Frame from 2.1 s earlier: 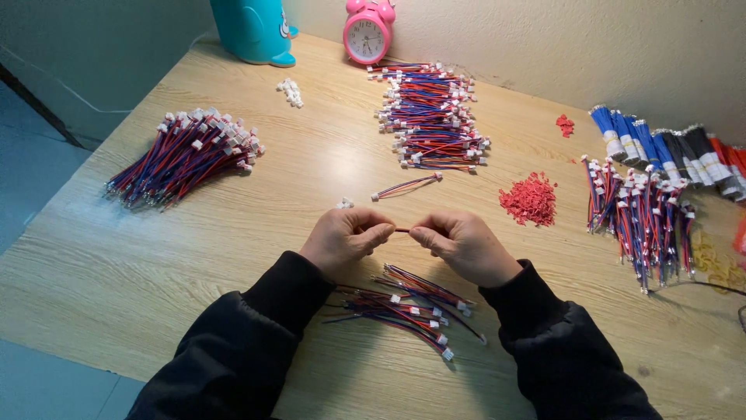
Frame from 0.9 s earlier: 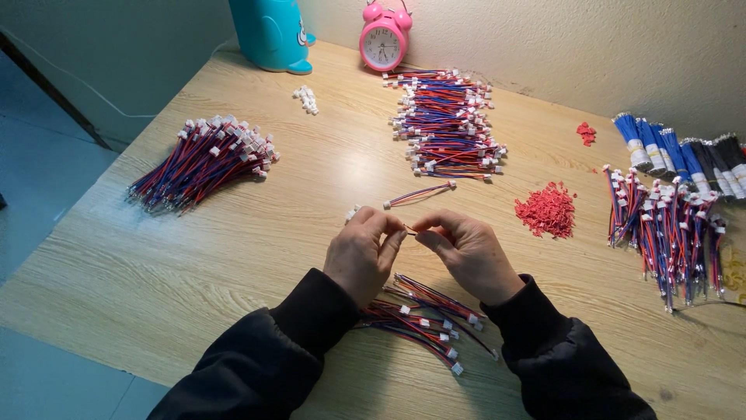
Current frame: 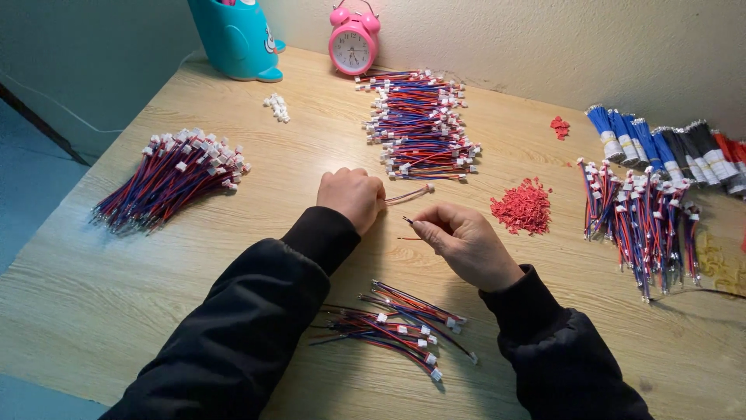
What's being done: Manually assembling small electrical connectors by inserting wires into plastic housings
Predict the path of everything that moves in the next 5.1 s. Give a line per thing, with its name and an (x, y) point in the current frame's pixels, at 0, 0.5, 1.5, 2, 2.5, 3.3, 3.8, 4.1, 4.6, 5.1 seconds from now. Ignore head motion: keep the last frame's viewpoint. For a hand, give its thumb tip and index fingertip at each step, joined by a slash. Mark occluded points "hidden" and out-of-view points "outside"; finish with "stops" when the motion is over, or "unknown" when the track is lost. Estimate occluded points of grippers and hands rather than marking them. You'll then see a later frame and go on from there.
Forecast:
red and blue cable with white connectors: (416, 229) (403, 242) (394, 247) (391, 248) stops
left hand: (384, 202)/(379, 198) (311, 194)/(314, 180) (368, 238)/(369, 231) (373, 242)/(379, 237) (370, 238)/(375, 233) (370, 239)/(375, 233) (372, 240)/(377, 234) (372, 242)/(378, 236) (376, 245)/(380, 239) (377, 245)/(375, 228)
right hand: (414, 226)/(410, 224) (404, 241)/(399, 237) (397, 247)/(392, 243) (396, 250)/(393, 250) (393, 249)/(390, 248) (392, 247)/(391, 250) stops

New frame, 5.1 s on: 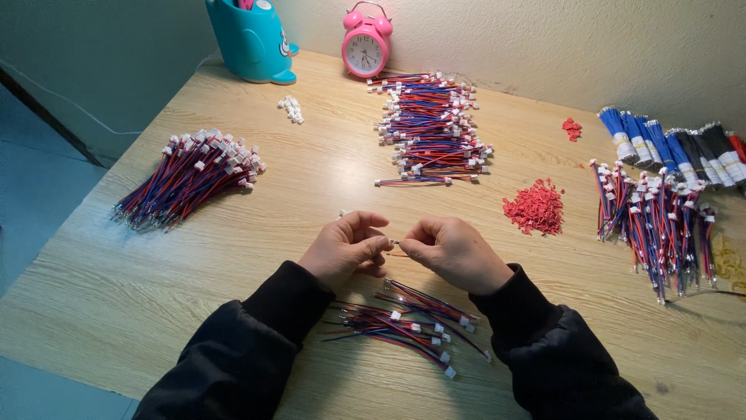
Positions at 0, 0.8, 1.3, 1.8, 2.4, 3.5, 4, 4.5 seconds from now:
red and blue cable with white connectors: (400, 245) (400, 247) (400, 250) (397, 246) (385, 230) (371, 228) (387, 227) (387, 229)
small white connector housing: (390, 243) (390, 246) (392, 247) (391, 241) (379, 226) (367, 223) (377, 222) (380, 226)
left hand: (389, 241)/(387, 225) (391, 246)/(391, 227) (392, 249)/(395, 239) (388, 241)/(391, 234) (374, 223)/(377, 222) (367, 219)/(367, 223) (375, 222)/(376, 226) (378, 227)/(378, 227)
right hand: (404, 246)/(407, 248) (405, 249)/(405, 251) (404, 252)/(406, 253) (400, 247)/(403, 250) (384, 229)/(393, 230) (373, 228)/(375, 227) (388, 226)/(388, 225) (391, 227)/(389, 226)

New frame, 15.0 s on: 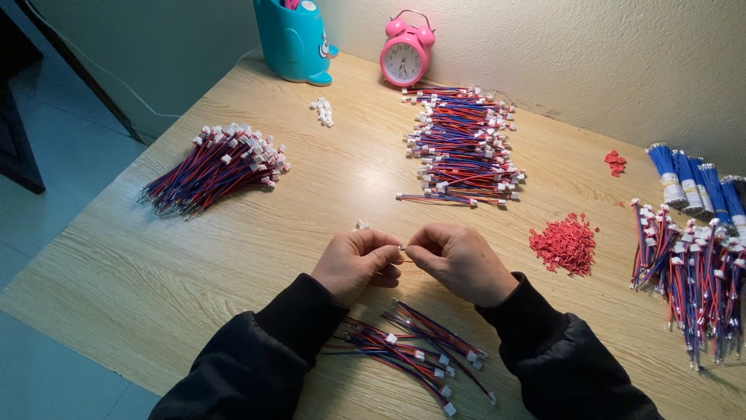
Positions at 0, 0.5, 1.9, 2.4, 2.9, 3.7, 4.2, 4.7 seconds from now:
red and blue cable with white connectors: (406, 253) (403, 251) (421, 230) (421, 232) (430, 221) (448, 211) stops
small white connector housing: (400, 247) (398, 248) (388, 237) (390, 239) (397, 231) (410, 209) stops
red and blue cable with white connector: hidden hidden hidden hidden hidden (455, 342) (475, 295) (459, 285)
left hand: (399, 251)/(400, 247) (398, 250)/(400, 249) (384, 233)/(384, 225) (387, 235)/(386, 227) (395, 227)/(391, 216) (437, 318)/(436, 310) (451, 314)/(455, 271) (456, 286)/(458, 287)
right hand: (410, 251)/(408, 251) (406, 249)/(405, 250) (406, 243)/(409, 245) (406, 244)/(408, 246) (415, 237)/(415, 234) (482, 351)/(485, 349) (504, 319)/(503, 314) (467, 289)/(465, 285)

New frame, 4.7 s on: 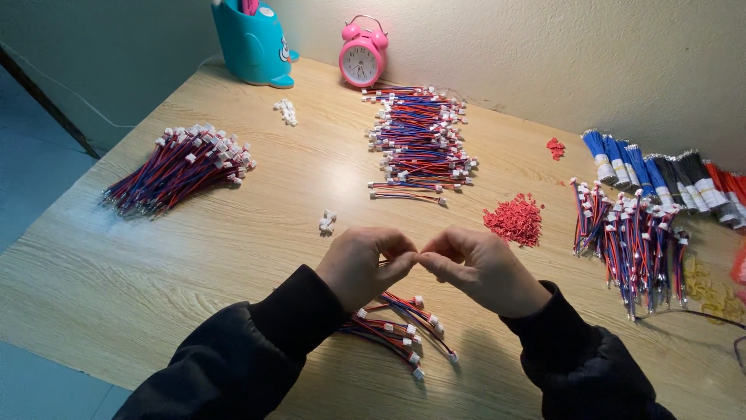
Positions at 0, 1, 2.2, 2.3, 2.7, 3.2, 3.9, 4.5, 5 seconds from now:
red and blue cable with white connector: (417, 257) (390, 238) (386, 235) (386, 238) (370, 259) (374, 255) stops
left hand: (414, 256)/(415, 257) (369, 230)/(372, 233) (371, 237)/(370, 239) (370, 240)/(370, 239) (362, 258)/(363, 260) (318, 209)/(316, 203) (359, 230)/(358, 225) (363, 243)/(368, 239) (364, 245)/(369, 239)
right hand: (425, 260)/(423, 257) (394, 241)/(392, 244) (391, 233)/(388, 232) (389, 239)/(384, 232) (375, 257)/(373, 262) (378, 254)/(377, 260) (387, 252)/(385, 255) stops

